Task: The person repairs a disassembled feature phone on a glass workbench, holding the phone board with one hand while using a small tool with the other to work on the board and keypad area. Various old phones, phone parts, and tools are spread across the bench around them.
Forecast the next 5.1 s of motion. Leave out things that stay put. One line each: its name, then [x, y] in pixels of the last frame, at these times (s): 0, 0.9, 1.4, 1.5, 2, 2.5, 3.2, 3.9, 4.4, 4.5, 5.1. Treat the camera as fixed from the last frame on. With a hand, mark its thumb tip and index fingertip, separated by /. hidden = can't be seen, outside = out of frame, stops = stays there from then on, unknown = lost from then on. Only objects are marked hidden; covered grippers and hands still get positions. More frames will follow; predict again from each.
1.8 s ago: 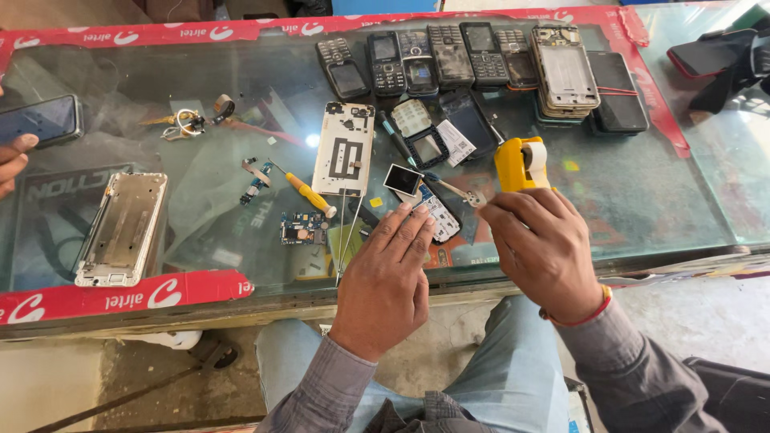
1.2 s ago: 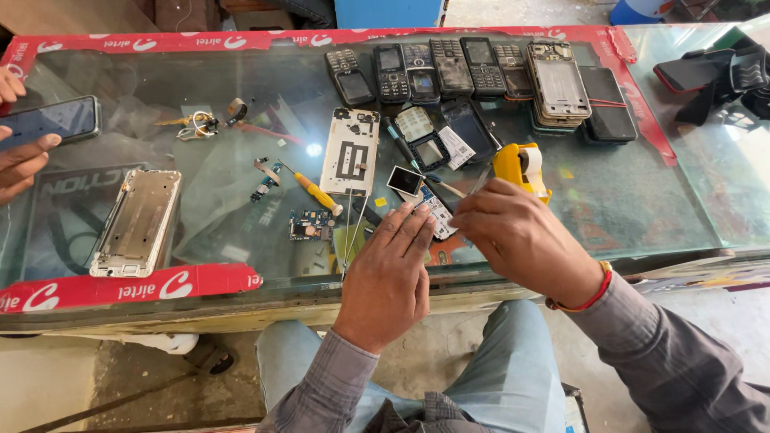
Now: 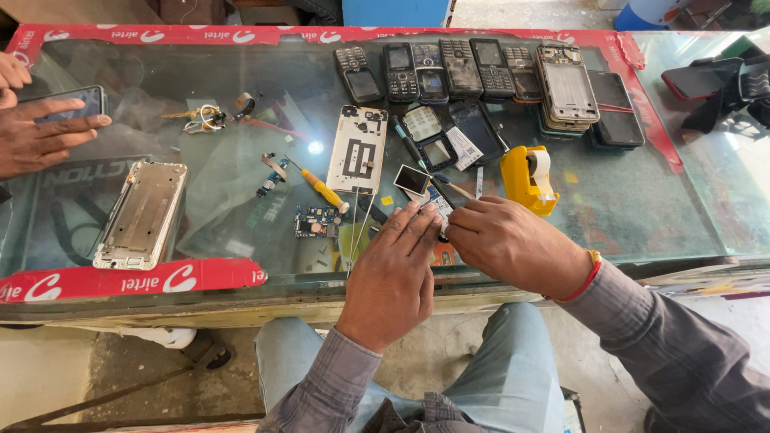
blue feature phone board with small screen: [430, 204] [453, 249] [465, 233] [465, 233] [482, 233] [491, 233] [506, 247] [479, 279] [473, 279] [469, 275] [469, 271]
left hand: [426, 262]/[436, 216] [448, 301]/[453, 257] [450, 287]/[457, 254] [455, 282]/[463, 256] [481, 300]/[490, 265] [489, 296]/[497, 259] [503, 313]/[512, 275] [476, 348]/[484, 309] [473, 351]/[482, 311] [470, 349]/[478, 309] [464, 341]/[474, 300]
right hand: [454, 253]/[453, 239] [487, 279]/[477, 269] [486, 279]/[485, 267] [489, 274]/[488, 260] [508, 283]/[504, 265] [519, 271]/[511, 259] [531, 297]/[537, 289] [505, 329]/[500, 315] [502, 326]/[497, 310] [498, 321]/[497, 305] [497, 289]/[501, 281]

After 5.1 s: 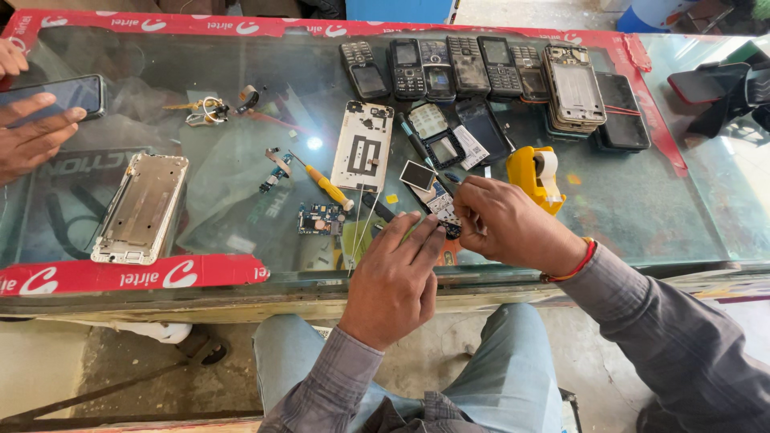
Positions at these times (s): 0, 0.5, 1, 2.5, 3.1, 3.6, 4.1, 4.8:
blue feature phone board with small screen: [434, 200] [406, 193] [352, 193] [246, 197] [226, 191] [191, 185] [188, 180] [199, 175]
white keypad dome sheet: [442, 207] [442, 207] [375, 206] [257, 204] [222, 193] [165, 185] [149, 173] [139, 149]
left hand: [428, 271]/[438, 229] [400, 265]/[411, 221] [350, 268]/[359, 224] [252, 270]/[257, 226] [235, 263]/[239, 217] [202, 260]/[209, 219] [199, 259]/[204, 214] [208, 249]/[211, 206]
right hand: [464, 224]/[468, 215] [433, 233]/[429, 206] [381, 228]/[379, 215] [275, 228]/[270, 206] [267, 192]/[251, 187] [225, 182]/[216, 175] [227, 167]/[223, 162] [243, 141]/[249, 145]

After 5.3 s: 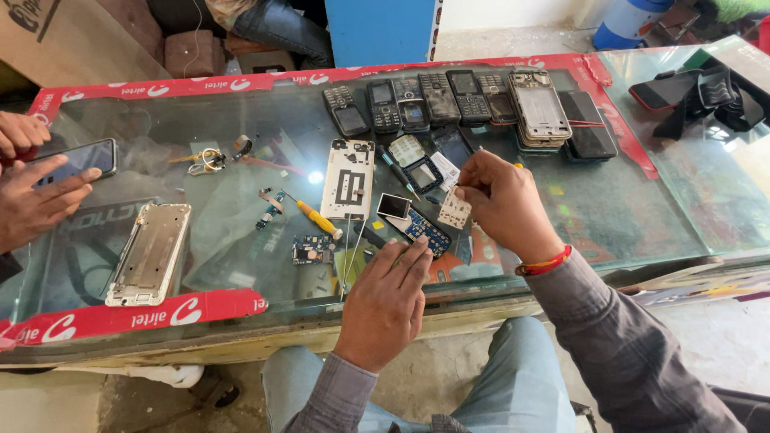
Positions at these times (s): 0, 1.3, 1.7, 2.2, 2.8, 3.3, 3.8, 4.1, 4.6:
blue feature phone board with small screen: [414, 225] [428, 227] [424, 231] [429, 236] [429, 236] [437, 240] [441, 240] [444, 233] [447, 229]
white keypad dome sheet: [455, 209] [492, 223] stops
thin flat metal pry tool: hidden hidden [537, 201] [561, 210] stops
worn cleaning toothbrush: [511, 229] [511, 229] [511, 229] [511, 229] [538, 223] [551, 231] [509, 199] [543, 211] [525, 245]
left hand: [417, 288]/[427, 249] [434, 295]/[451, 254] [426, 296]/[443, 259] [435, 298]/[444, 248] [430, 283]/[436, 251] [460, 297]/[456, 266] [445, 295]/[443, 269] [451, 294]/[452, 265] [444, 273]/[435, 235]
right hand: [460, 191]/[464, 183] [509, 227]/[512, 212] [519, 229]/[524, 229] [504, 240]/[504, 235] [506, 235]/[524, 232] [523, 253]/[523, 235] [474, 225]/[499, 213] [529, 237]/[520, 226] [518, 276]/[502, 245]

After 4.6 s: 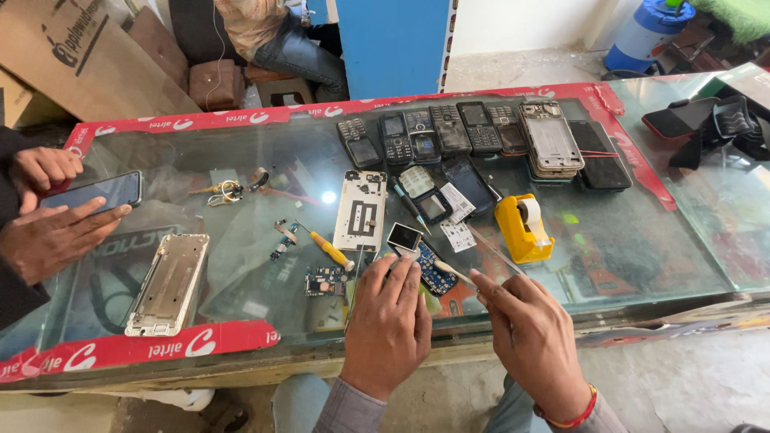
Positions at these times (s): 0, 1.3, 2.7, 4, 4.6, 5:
blue feature phone board with small screen: [421, 259] [428, 249] [438, 249] [447, 252] stops
worn cleaning toothbrush: [463, 278] [447, 274] [471, 277] [486, 270] [484, 269] [471, 271]
left hand: [421, 298]/[413, 263] [425, 285]/[409, 239] [431, 287]/[429, 254] [440, 295]/[437, 259] [438, 300]/[437, 259] [431, 297]/[436, 255]
right hand: [490, 302]/[474, 273] [481, 298]/[461, 269] [501, 297]/[481, 269] [511, 303]/[495, 275] [510, 301]/[493, 274] [499, 301]/[483, 271]

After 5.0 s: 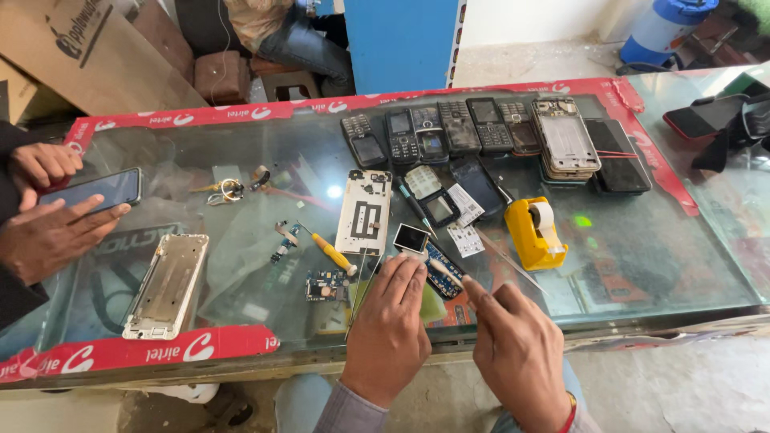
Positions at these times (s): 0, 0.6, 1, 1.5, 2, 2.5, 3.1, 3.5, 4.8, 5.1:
worn cleaning toothbrush: [456, 280] [462, 279] [455, 278] [467, 295] [467, 275] [460, 288] [459, 290] [476, 274] [537, 272] [528, 264]
left hand: [412, 307]/[418, 261] [416, 311]/[419, 264] [417, 313]/[419, 266] [418, 309]/[421, 264] [417, 314]/[421, 265] [418, 312]/[423, 264] [421, 313]/[426, 265] [420, 314]/[426, 266] [424, 319]/[430, 271] [426, 318]/[430, 272]
right hand: [487, 312]/[470, 280] [488, 312]/[471, 283] [487, 315]/[470, 282] [495, 324]/[474, 288] [497, 309]/[478, 278] [491, 317]/[472, 281] [492, 319]/[474, 281] [496, 314]/[479, 281] [561, 294]/[563, 273] [533, 287]/[542, 284]

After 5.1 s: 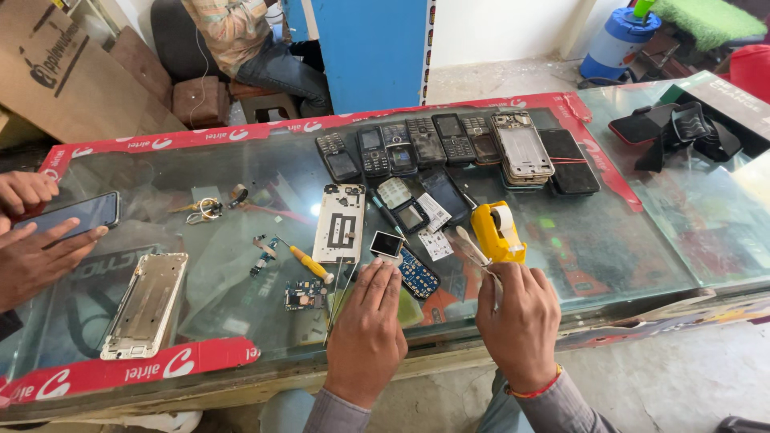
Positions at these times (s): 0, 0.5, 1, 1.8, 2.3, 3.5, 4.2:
thin flat metal pry tool: [473, 259] [473, 259] [473, 259] [473, 259] [470, 268] [489, 255] [490, 244]
worn cleaning toothbrush: [481, 256] [476, 252] [488, 241] [488, 248] [488, 249] hidden hidden
left hand: [391, 313]/[393, 269] [392, 314]/[393, 270] [395, 314]/[396, 272] [396, 312]/[396, 273] [397, 320]/[396, 274] [389, 321]/[395, 281] [399, 323]/[401, 283]
right hand: [486, 277]/[493, 273] [489, 278]/[485, 261] [508, 267]/[501, 250] [484, 280]/[490, 274] [493, 282]/[500, 285] [469, 265]/[464, 263] [467, 257]/[463, 254]

